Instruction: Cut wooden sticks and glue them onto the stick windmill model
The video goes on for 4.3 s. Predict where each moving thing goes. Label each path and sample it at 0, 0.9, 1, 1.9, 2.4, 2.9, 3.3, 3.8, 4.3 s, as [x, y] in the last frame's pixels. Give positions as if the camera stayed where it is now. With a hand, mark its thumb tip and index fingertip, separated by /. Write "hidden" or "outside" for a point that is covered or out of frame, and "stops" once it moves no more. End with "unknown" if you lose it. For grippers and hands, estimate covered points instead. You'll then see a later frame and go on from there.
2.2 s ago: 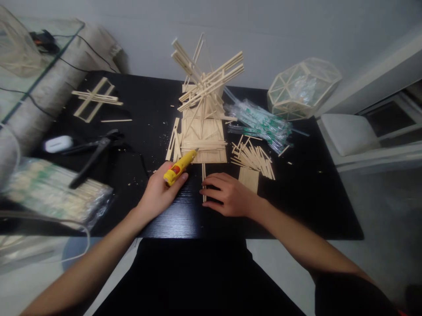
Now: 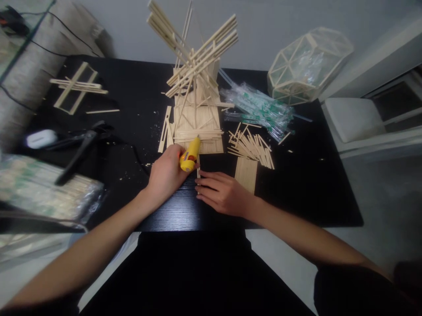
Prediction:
yellow hot glue gun: [191, 155] [177, 159] [178, 159] [187, 159] [186, 161] [186, 160] [169, 163] [175, 163] [174, 162]
left hand: [195, 163]/[185, 158] [185, 165]/[177, 162] [186, 165]/[177, 162] [194, 166]/[189, 165] [194, 167]/[186, 168] [193, 167]/[188, 166] [178, 168]/[168, 173] [183, 167]/[176, 170] [183, 167]/[178, 169]

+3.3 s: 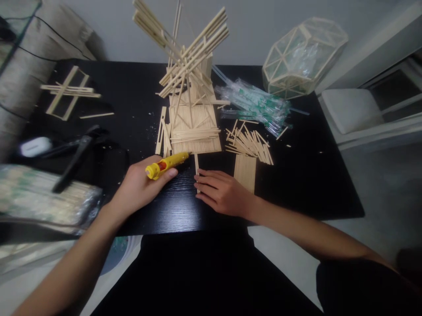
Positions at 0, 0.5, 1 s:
left hand: [176, 169]/[166, 174] [181, 168]/[175, 171] [181, 168]/[177, 170]

